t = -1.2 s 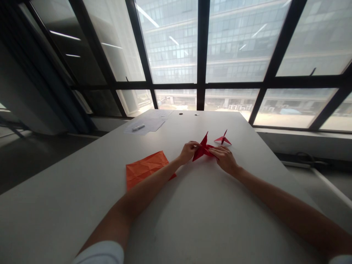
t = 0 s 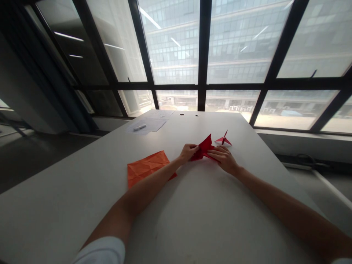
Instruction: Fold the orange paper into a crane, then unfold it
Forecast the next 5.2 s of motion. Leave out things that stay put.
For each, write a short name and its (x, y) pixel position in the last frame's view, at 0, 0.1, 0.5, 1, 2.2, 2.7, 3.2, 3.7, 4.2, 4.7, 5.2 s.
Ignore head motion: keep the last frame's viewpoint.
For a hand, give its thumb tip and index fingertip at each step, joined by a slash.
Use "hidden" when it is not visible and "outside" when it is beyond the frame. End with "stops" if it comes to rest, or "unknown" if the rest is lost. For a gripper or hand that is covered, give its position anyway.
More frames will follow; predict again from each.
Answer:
red origami paper sheet: (205, 149) (205, 147) (205, 147) (206, 148) (206, 154) (198, 159) (200, 161) (200, 163) (201, 150) (145, 170) (138, 179)
left hand: (201, 147)/(201, 149) (199, 145)/(200, 147) (202, 148)/(202, 143) (195, 145)/(196, 146) (202, 148)/(205, 148) (202, 159)/(204, 150) (204, 159)/(204, 149) (199, 148)/(200, 146) (198, 146)/(200, 146) (147, 151)/(148, 148) (160, 173)/(161, 161)
right hand: (214, 156)/(205, 153) (215, 155)/(206, 152) (215, 155)/(206, 152) (219, 152)/(209, 150) (211, 162)/(202, 162) (216, 183)/(204, 168) (202, 186)/(197, 169) (208, 179)/(205, 176) (212, 138)/(209, 134) (168, 150)/(167, 151) (160, 166)/(156, 159)

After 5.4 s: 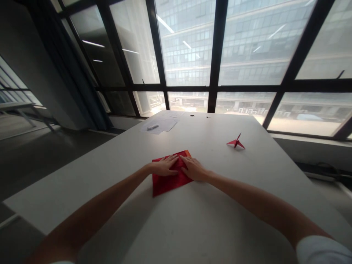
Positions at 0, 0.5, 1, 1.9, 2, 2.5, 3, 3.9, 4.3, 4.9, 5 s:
red origami paper sheet: (172, 173) (186, 167) stops
red origami crane paper: (236, 142) (236, 142) (224, 145) (222, 149) (221, 147) (217, 144) (224, 147) (226, 152) (226, 153) (224, 150) (224, 150)
left hand: (179, 172)/(181, 159) (216, 138)/(218, 137) (214, 143)/(215, 143) (221, 146)/(220, 147) (218, 143)/(217, 144) (213, 140)/(213, 140) (219, 143)/(218, 144) (226, 150)/(224, 151) (225, 149)/(226, 144) (221, 146)/(220, 144) (219, 144)/(218, 144)
right hand: (182, 168)/(178, 159) (236, 143)/(243, 139) (229, 141)/(229, 143) (227, 147)/(226, 147) (229, 146)/(228, 147) (225, 149)/(225, 149) (227, 147)/(223, 147) (229, 146)/(227, 148) (227, 148)/(223, 147) (229, 146)/(228, 147) (231, 146)/(230, 148)

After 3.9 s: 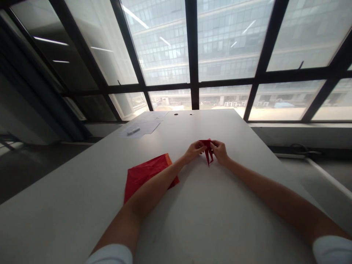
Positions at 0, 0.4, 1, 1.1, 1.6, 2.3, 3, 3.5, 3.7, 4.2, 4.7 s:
red origami crane paper: (207, 148) (207, 149) (206, 147) (205, 147) (202, 142) (206, 140) (202, 144) (200, 147) (201, 147) (204, 139) (202, 141)
left hand: (207, 147)/(205, 148) (206, 146)/(207, 140) (201, 143)/(202, 141) (200, 141)/(200, 141) (195, 139)/(195, 140) (198, 140)/(197, 141) (201, 143)/(199, 144) (202, 145)/(201, 145) (201, 145)/(200, 145) (195, 139)/(192, 136) (192, 141)/(193, 140)
right hand: (209, 142)/(208, 144) (207, 144)/(205, 144) (210, 142)/(209, 143) (211, 142)/(211, 143) (216, 140)/(216, 142) (218, 137)/(214, 140) (209, 143)/(207, 138) (209, 144)/(204, 140) (209, 144)/(205, 144) (220, 139)/(218, 143) (215, 143)/(214, 140)

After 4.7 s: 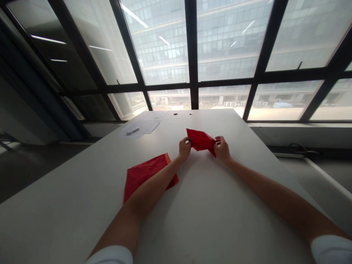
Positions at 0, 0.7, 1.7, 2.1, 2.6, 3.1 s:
red origami paper sheet: (146, 175) (146, 175) (146, 175) (146, 175) (132, 177) (165, 167)
red origami crane paper: (201, 141) (211, 135) (172, 140) (155, 178) (163, 177) (189, 176)
left hand: (192, 141)/(192, 140) (199, 141)/(198, 128) (157, 154)/(158, 151) (136, 155)/(142, 148) (163, 174)/(163, 162) (190, 171)/(190, 157)
right hand: (215, 142)/(214, 140) (222, 132)/(221, 135) (180, 152)/(173, 150) (149, 188)/(156, 185) (170, 168)/(172, 156) (194, 177)/(193, 162)

